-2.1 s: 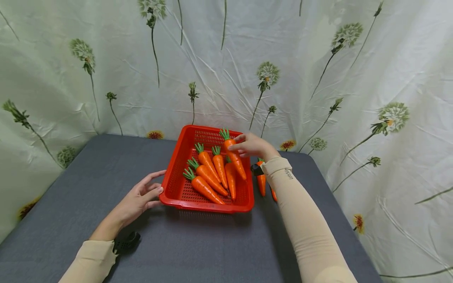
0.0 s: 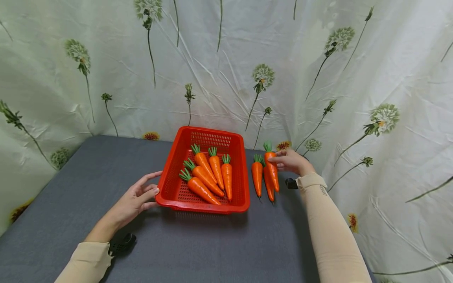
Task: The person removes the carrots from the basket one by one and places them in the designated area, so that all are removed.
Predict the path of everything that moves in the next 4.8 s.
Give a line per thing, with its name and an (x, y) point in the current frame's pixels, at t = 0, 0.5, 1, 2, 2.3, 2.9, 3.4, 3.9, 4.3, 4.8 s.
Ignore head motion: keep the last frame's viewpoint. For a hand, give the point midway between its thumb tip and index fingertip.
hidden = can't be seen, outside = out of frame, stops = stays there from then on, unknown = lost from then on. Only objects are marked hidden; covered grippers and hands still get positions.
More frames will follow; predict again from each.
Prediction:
orange carrot with green top: (273, 170) (279, 175) (278, 178) (277, 182) (276, 182) (276, 184) (275, 185) (265, 183) stops
right hand: (269, 158) (277, 165) (278, 169) (276, 175) (276, 176) (278, 175) (279, 173) (278, 163) (270, 154) (255, 147)

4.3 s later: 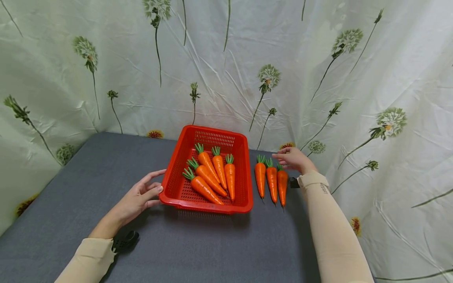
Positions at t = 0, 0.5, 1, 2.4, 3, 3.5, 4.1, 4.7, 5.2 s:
right hand: (274, 155) (259, 148) (242, 146) (211, 161) (198, 174) (196, 180) (196, 182) (195, 184) (196, 192)

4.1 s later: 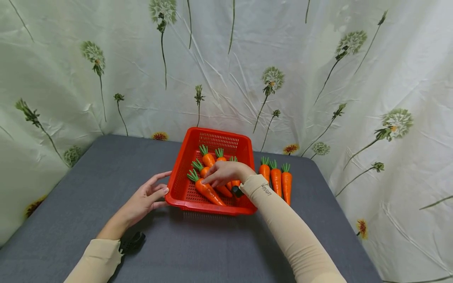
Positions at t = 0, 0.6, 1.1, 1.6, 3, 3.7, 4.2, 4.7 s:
orange carrot with green top: (208, 191) (207, 192) (209, 195) (211, 194) (226, 173) (239, 170) (251, 168) (263, 170)
right hand: (201, 183) (201, 186) (201, 193) (201, 189) (216, 165) (230, 161) (244, 158) (256, 160)

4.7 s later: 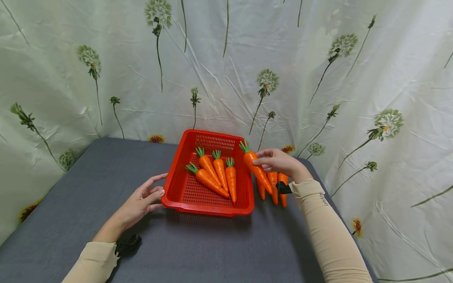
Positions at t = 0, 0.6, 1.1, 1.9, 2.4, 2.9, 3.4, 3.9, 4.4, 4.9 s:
orange carrot with green top: (258, 171) (269, 174) (278, 177) (294, 184) (299, 188) (298, 190) (295, 191) stops
right hand: (252, 161) (264, 164) (274, 167) (291, 174) (298, 179) (297, 182) stops

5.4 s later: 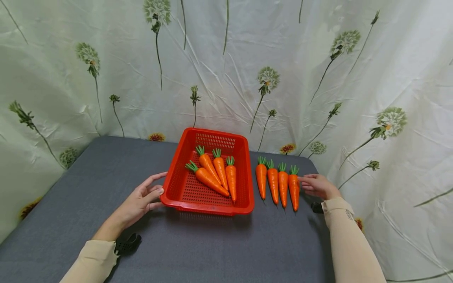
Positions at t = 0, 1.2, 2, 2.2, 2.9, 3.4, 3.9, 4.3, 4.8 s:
right hand: (301, 179) (274, 154) (241, 148) (233, 150) (214, 161) (206, 167) (202, 173) (200, 175) (196, 178)

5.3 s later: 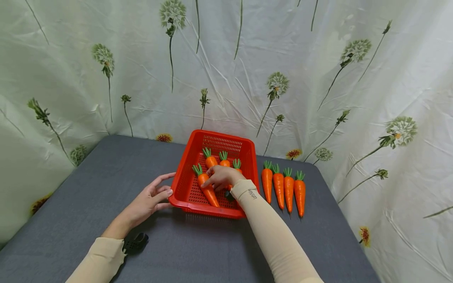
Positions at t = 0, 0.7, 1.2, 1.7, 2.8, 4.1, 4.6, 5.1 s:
orange carrot with green top: (208, 189) (210, 188) (215, 182) (218, 174) (239, 185) (266, 205) (269, 215) (269, 224)
right hand: (201, 182) (203, 181) (209, 173) (214, 163) (237, 172) (266, 191) (269, 200) (267, 209)

